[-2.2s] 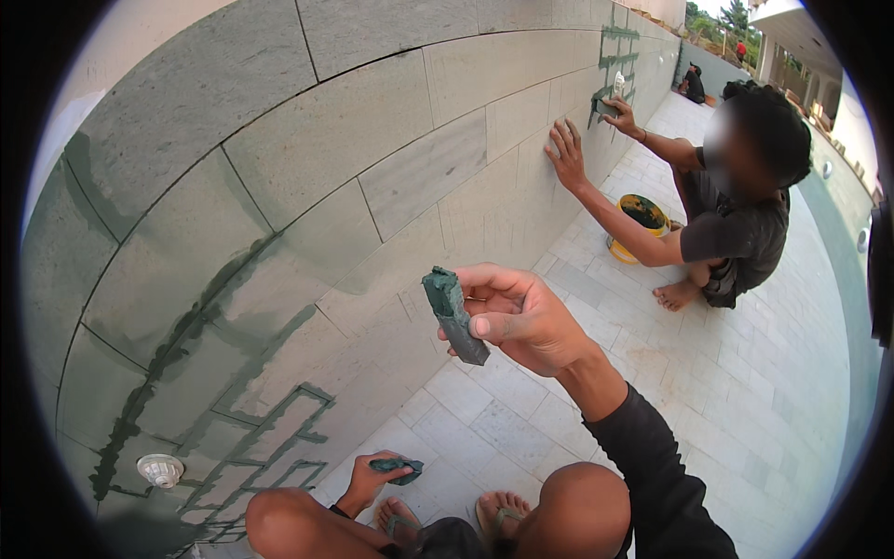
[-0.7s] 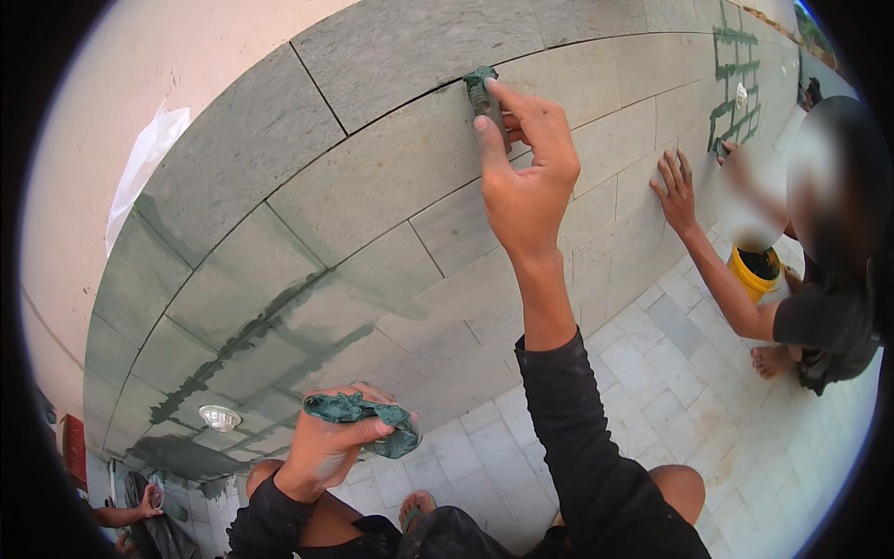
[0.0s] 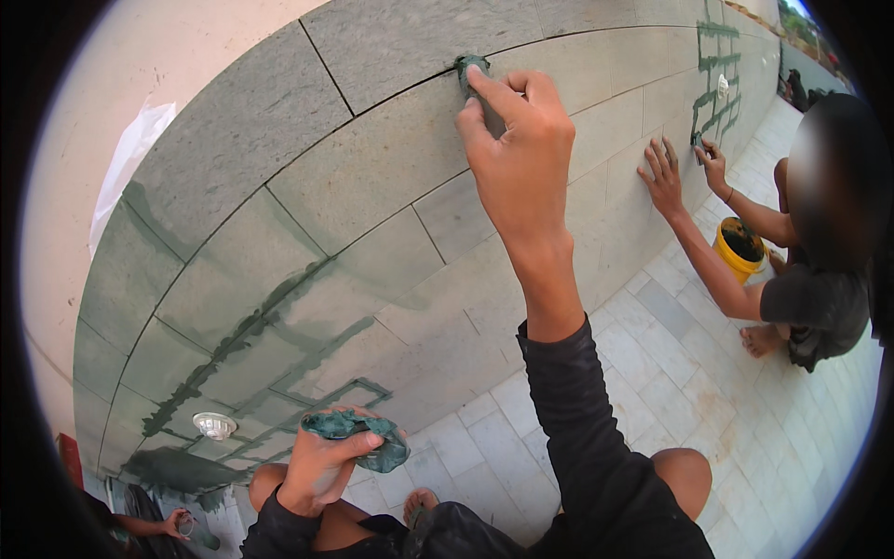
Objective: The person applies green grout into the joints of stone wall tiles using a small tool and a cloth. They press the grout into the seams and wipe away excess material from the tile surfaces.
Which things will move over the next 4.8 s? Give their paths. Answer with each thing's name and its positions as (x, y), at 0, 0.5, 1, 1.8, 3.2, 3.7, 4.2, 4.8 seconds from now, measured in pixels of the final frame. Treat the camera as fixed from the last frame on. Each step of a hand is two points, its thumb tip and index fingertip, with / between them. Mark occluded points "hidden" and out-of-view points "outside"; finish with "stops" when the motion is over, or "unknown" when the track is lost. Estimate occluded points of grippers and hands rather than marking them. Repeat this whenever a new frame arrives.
small gray grout spreader: (479, 92) (470, 89) (473, 90) (509, 73) (484, 86) (482, 104) (484, 82) (410, 237)
green grout-covered cloth: (358, 435) (347, 446) (346, 442) (346, 441) (340, 446) (345, 439) (344, 442) (340, 410)
left hand: (378, 440)/(374, 423) (363, 449)/(358, 432) (363, 447)/(354, 427) (364, 446)/(353, 425) (358, 450)/(351, 431) (357, 441)/(350, 423) (361, 446)/(350, 421) (354, 413)/(343, 396)
right hand: (475, 106)/(475, 72) (464, 88)/(467, 60) (471, 111)/(464, 72) (519, 66)/(507, 61) (467, 84)/(481, 75) (475, 103)/(472, 87) (485, 104)/(479, 72) (426, 241)/(413, 216)

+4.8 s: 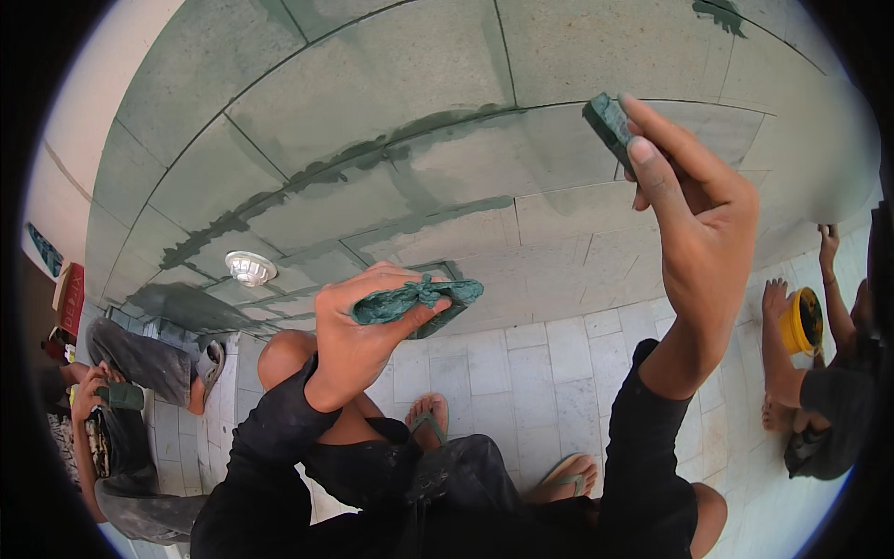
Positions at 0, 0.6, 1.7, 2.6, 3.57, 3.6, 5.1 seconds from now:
small gray grout spreader: (613, 133) (444, 278) (466, 236) (712, 44) (734, 33) (742, 46) (708, 28)
green grout-covered cloth: (416, 299) (370, 274) (380, 276) (395, 308) (402, 319) (403, 319) (400, 334)
left hand: (432, 308)/(427, 284) (380, 279)/(373, 245) (370, 289)/(382, 245) (394, 309)/(392, 290) (400, 320)/(397, 303) (400, 322)/(398, 304) (399, 336)/(398, 316)
right hand: (635, 146)/(623, 113) (449, 264)/(439, 245) (510, 227)/(475, 195) (704, 46)/(713, 21) (748, 31)/(739, 18) (746, 38)/(741, 22) (712, 36)/(707, 16)

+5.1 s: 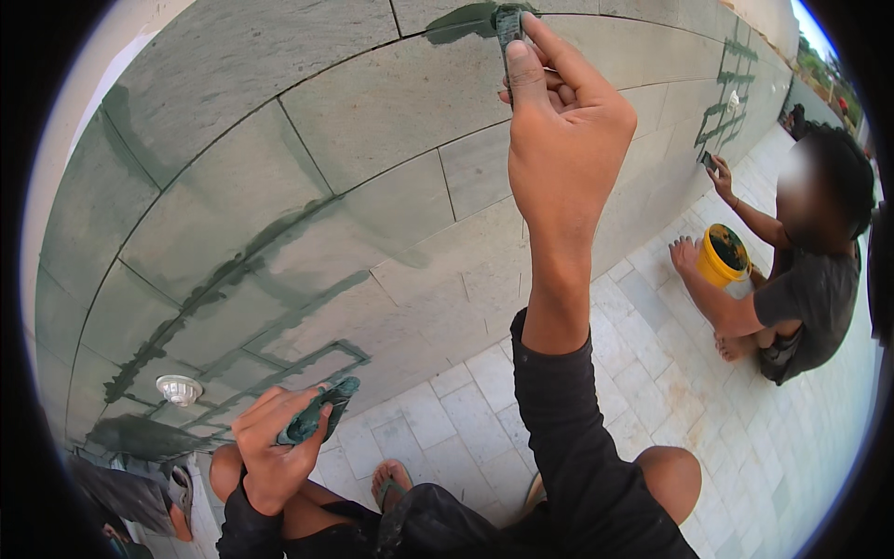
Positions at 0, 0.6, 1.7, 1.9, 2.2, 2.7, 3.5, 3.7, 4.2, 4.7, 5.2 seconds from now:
small gray grout spreader: (510, 42) (439, 76) (418, 72) (442, 82) (521, 16) (365, 61) (520, 38) (528, 38) (526, 34) (551, 40) (422, 119)
left hand: (320, 412)/(312, 396) (318, 415)/(311, 397) (326, 417)/(320, 397) (324, 416)/(319, 394) (320, 421)/(315, 403) (327, 418)/(322, 398) (334, 413)/(331, 395) (333, 411)/(330, 394) (332, 413)/(329, 394) (338, 414)/(336, 396) (329, 402)/(320, 382)
right hand: (513, 48)/(509, 29) (428, 76)/(436, 44) (410, 75)/(413, 39) (447, 71)/(449, 51) (543, 14)/(541, 39) (354, 75)/(365, 74) (540, 32)/(548, 25) (528, 52)/(530, 26) (509, 15)/(512, 41) (548, 38)/(544, 74) (438, 96)/(418, 72)

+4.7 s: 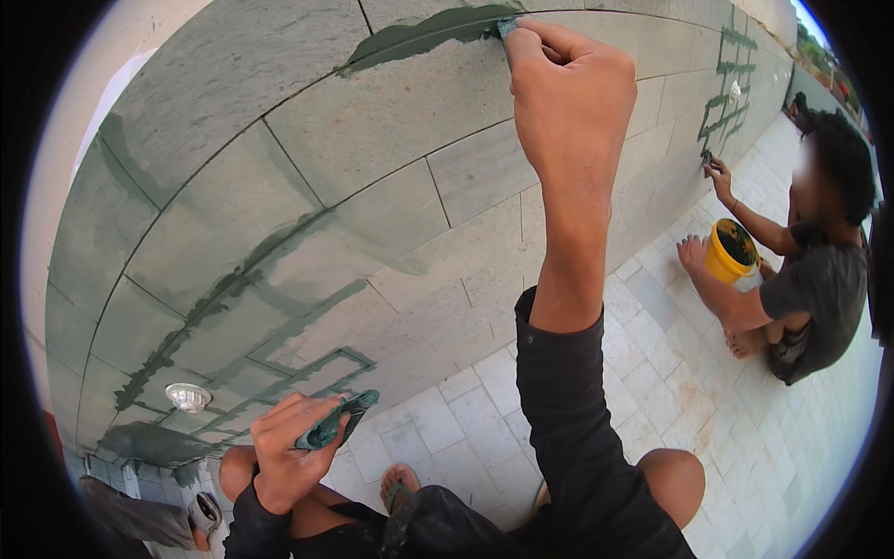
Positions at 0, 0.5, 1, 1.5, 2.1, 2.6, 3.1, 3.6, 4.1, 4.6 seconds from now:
small gray grout spreader: (528, 42) (402, 132) (332, 329) (362, 348) (357, 360) (350, 380) (352, 379) (351, 387) (350, 393) (479, 25)
green grout-covered cloth: (337, 421) (323, 406) (300, 380) (305, 384) (293, 367) (298, 373) (299, 377) (298, 380) (300, 373) (283, 398)
left hand: (340, 420)/(337, 403) (330, 408)/(321, 390) (309, 382)/(292, 359) (315, 387)/(300, 367) (301, 373)/(285, 342) (288, 397)/(284, 337) (287, 395)/(284, 342) (289, 393)/(282, 344) (286, 390)/(283, 343) (280, 392)/(267, 376)
right hand: (525, 40)/(523, 77) (412, 110)/(397, 86) (344, 340)/(323, 296) (379, 358)/(337, 334) (355, 352)/(343, 336) (339, 356)/(323, 360) (344, 355)/(322, 374) (342, 361)/(331, 389) (348, 362)/(327, 392) (482, 36)/outside

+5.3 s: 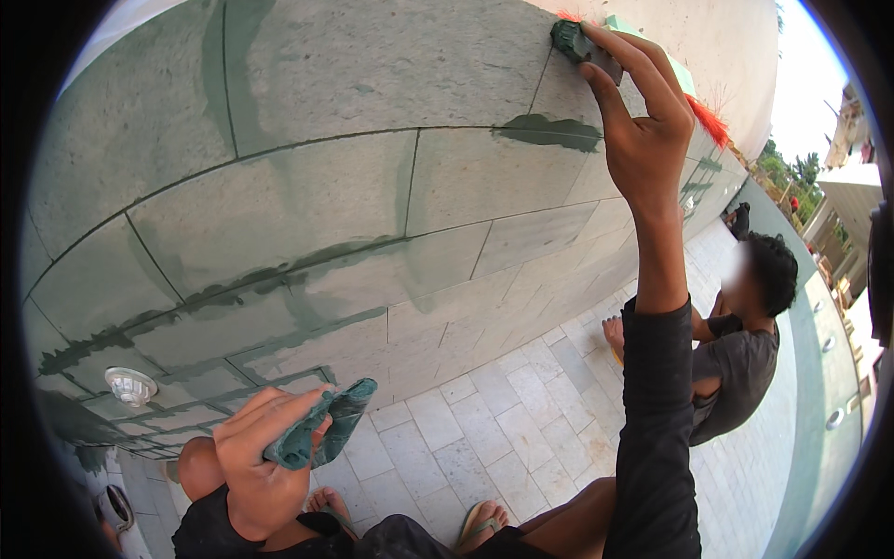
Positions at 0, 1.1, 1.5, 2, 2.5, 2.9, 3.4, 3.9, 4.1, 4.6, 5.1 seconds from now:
small gray grout spreader: (584, 50) (560, 117) (569, 68) (570, 80) (563, 85) (594, 93) (573, 137) (570, 132) (600, 117) (585, 130) (606, 125)
green grout-covered cloth: (321, 425) (343, 416) (349, 416) (355, 418) (351, 420) (355, 418) (351, 417) (349, 416) (355, 418) (353, 415) (365, 413)
left hand: (317, 425)/(318, 388) (343, 413)/(340, 387) (348, 413)/(346, 387) (344, 421)/(354, 387) (343, 421)/(351, 387) (354, 415)/(352, 388) (350, 415)/(346, 390) (351, 415)/(345, 387) (355, 418)/(350, 391) (351, 416)/(347, 389) (364, 411)/(360, 385)
right hand: (585, 72)/(586, 27) (564, 110)/(564, 83) (564, 84)/(571, 53) (561, 84)/(562, 57) (567, 107)/(570, 68) (586, 96)/(589, 67) (556, 131)/(558, 100) (561, 131)/(566, 106) (580, 101)/(587, 73) (557, 121)/(560, 89) (573, 102)/(574, 70)

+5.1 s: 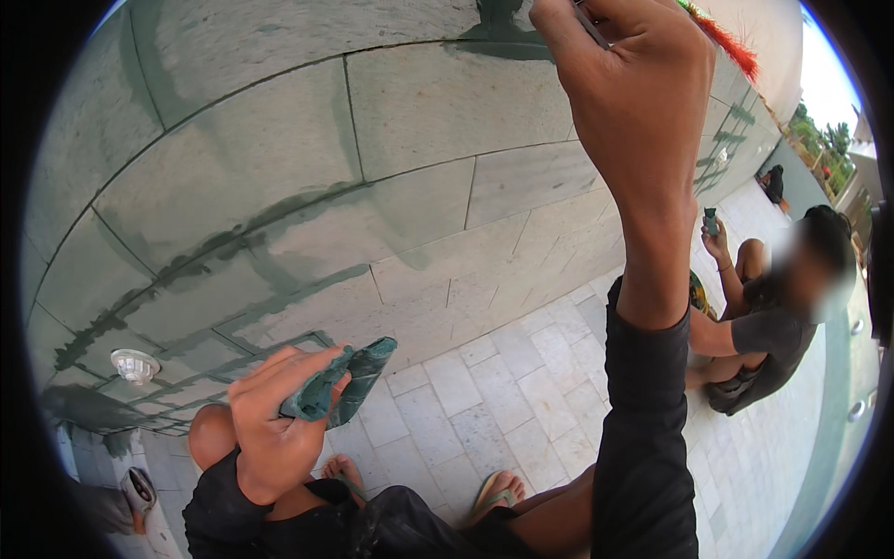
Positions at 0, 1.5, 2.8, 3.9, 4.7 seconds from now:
small gray grout spreader: (588, 24) (554, 3) (416, 328) (402, 313) (369, 341)
green grout-covered cloth: (338, 383) (335, 379) (353, 378) (307, 351) (319, 361)
left hand: (339, 381)/(332, 352) (329, 377)/(331, 344) (338, 379)/(344, 347) (303, 352)/(301, 323) (311, 373)/(309, 324)
right hand: outside outside (397, 327)/(417, 331) (391, 287)/(413, 320) (351, 314)/(379, 361)

